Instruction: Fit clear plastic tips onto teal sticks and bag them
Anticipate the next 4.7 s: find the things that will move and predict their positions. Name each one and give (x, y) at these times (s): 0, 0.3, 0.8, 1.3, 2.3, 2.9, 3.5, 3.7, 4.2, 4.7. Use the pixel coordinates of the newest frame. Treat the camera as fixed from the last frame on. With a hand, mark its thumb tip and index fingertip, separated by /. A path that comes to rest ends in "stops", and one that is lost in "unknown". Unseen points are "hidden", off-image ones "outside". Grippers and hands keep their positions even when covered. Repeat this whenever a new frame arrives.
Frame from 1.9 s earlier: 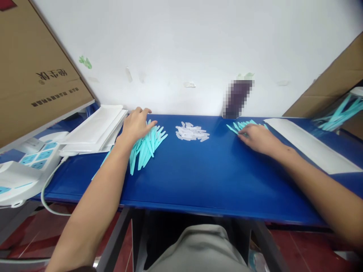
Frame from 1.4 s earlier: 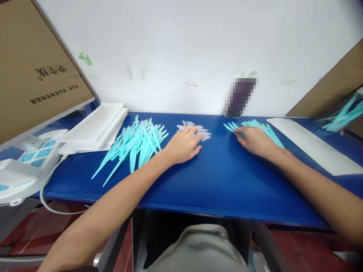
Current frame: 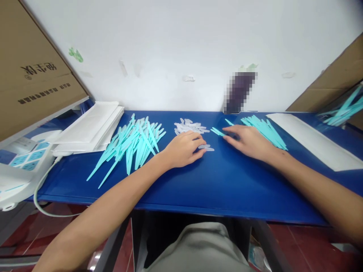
pair of teal sticks: (225, 136) (226, 136) (226, 136) (227, 133) (227, 136) (227, 138) (230, 143) (229, 143) (228, 144) (223, 147)
pair of clear plastic tips: (206, 148) (210, 149) (208, 151) (207, 155) (209, 154) (205, 151) (209, 154) (208, 155) (207, 153) (206, 151)
left hand: (207, 150)/(206, 147) (210, 151)/(210, 150) (206, 151)/(206, 152) (206, 154)/(204, 154) (209, 154)/(210, 156) (205, 152)/(199, 148) (212, 157)/(209, 151) (211, 157)/(210, 152) (206, 153)/(208, 153) (205, 152)/(206, 152)
right hand: (226, 137)/(220, 133) (228, 137)/(222, 139) (229, 137)/(221, 136) (228, 135)/(223, 134) (228, 140)/(226, 138) (225, 140)/(226, 140) (229, 145)/(231, 146) (229, 146)/(230, 147) (228, 146)/(229, 147) (225, 149)/(225, 151)

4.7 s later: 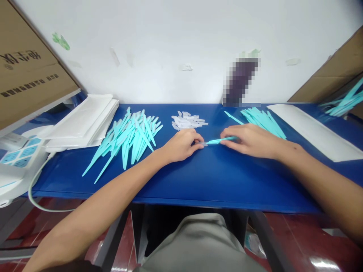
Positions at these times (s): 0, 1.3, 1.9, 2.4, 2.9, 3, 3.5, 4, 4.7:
pair of teal sticks: (221, 140) (219, 142) (216, 143) (216, 143) (217, 144) stops
right hand: (223, 143)/(223, 144) (220, 145)/(214, 139) (219, 140)/(216, 142) (220, 141)/(218, 144) (219, 140)/(218, 144) (219, 140)/(217, 144) (220, 140)/(219, 144) (219, 140)/(219, 145) (215, 146)/(215, 149)

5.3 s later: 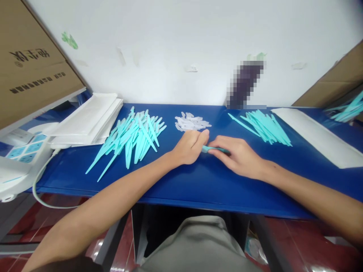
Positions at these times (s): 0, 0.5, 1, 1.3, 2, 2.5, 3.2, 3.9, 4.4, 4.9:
pair of teal sticks: (213, 149) (207, 155) (194, 154) (138, 129) hidden hidden hidden hidden hidden hidden
pair of teal sticks: hidden hidden hidden (246, 127) (233, 125) (227, 129) (229, 128) (228, 129) (221, 136) (219, 148)
pair of clear plastic tips: hidden hidden hidden hidden hidden hidden (187, 129) (195, 134) (204, 144) (204, 145)
left hand: (208, 130)/(199, 148) (214, 134)/(202, 151) (195, 104)/(191, 128) (147, 100)/(138, 109) (137, 94)/(135, 106) (208, 151)/(195, 159) (186, 132)/(188, 125) (191, 135)/(193, 133) (200, 142)/(203, 141) (200, 142)/(204, 143)
right hand: (211, 151)/(208, 153) (204, 159)/(205, 161) (213, 141)/(208, 144) (250, 122)/(252, 121) (238, 128)/(233, 127) (229, 129)/(223, 128) (230, 129)/(225, 129) (229, 131)/(224, 131) (223, 137)/(218, 137) (211, 153)/(209, 149)

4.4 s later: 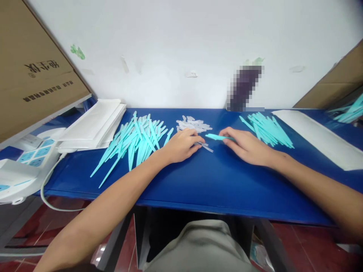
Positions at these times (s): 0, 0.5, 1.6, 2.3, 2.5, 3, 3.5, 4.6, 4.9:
pair of teal sticks: (222, 138) (220, 150) (223, 150) (224, 145) (222, 145) (220, 145) (219, 147) (217, 146) (212, 152)
left hand: (201, 145)/(204, 144) (201, 145)/(206, 146) (210, 157)/(213, 155) (201, 148)/(203, 149) (201, 147)/(204, 149) (203, 147)/(205, 149) (206, 151)/(210, 152) (210, 142)/(212, 144) (208, 131)/(195, 152)
right hand: (224, 140)/(219, 140) (213, 155)/(210, 152) (219, 152)/(214, 153) (223, 147)/(220, 150) (222, 146)/(217, 148) (221, 146)/(216, 145) (221, 145)/(221, 148) (220, 148)/(216, 148) (215, 154)/(213, 158)

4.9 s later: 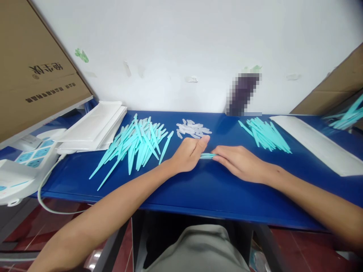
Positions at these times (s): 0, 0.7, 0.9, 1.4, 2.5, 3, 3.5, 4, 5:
pair of teal sticks: (212, 156) (208, 157) (206, 161) (207, 161) hidden hidden hidden hidden hidden
pair of teal sticks: hidden hidden hidden hidden (255, 134) (252, 132) (223, 132) (219, 141) (223, 139)
clear plastic tip: hidden hidden hidden hidden (192, 147) (194, 147) (193, 146) (196, 151) (198, 152)
left hand: (208, 135)/(195, 156) (205, 131)/(195, 153) (209, 142)/(199, 158) (205, 128)/(192, 144) (157, 110)/(154, 113) (192, 148)/(196, 144) (189, 146)/(187, 148) (198, 153)/(202, 154) (198, 155)/(198, 155)
right hand: (214, 158)/(213, 162) (212, 160)/(204, 158) (211, 165)/(203, 162) (208, 161)/(202, 162) (253, 132)/(256, 135) (254, 128)/(257, 132) (229, 138)/(226, 139) (221, 144)/(216, 144) (225, 140)/(219, 136)

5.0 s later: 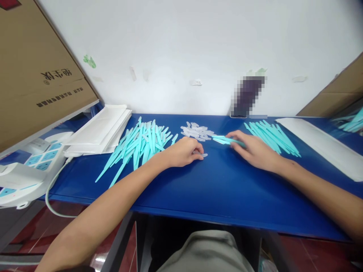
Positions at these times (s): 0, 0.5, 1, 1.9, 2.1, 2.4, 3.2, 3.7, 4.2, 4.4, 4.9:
pair of teal sticks: (229, 141) (229, 141) (228, 143) (226, 148) (228, 143) (228, 143) (225, 144) (232, 137) (230, 138) (229, 142) (225, 150)
clear plastic tip: (204, 155) (204, 155) (205, 155) (206, 150) (205, 152) (208, 145) (243, 196) (249, 205) (237, 181) (205, 151) (208, 151)
left hand: (203, 158)/(203, 158) (204, 157)/(204, 157) (204, 157)/(204, 157) (205, 153)/(204, 155) (205, 153)/(206, 153) (210, 148)/(202, 157) (209, 151)/(203, 160) (252, 203)/(247, 200) (235, 183)/(224, 180) (205, 152)/(199, 155) (205, 152)/(206, 154)
right hand: (231, 143)/(225, 139) (230, 142)/(224, 143) (230, 144)/(222, 145) (230, 149)/(221, 148) (232, 145)/(223, 143) (230, 143)/(227, 142) (223, 147)/(223, 154) (233, 140)/(226, 146) (232, 140)/(223, 138) (230, 144)/(224, 142) (229, 152)/(219, 143)

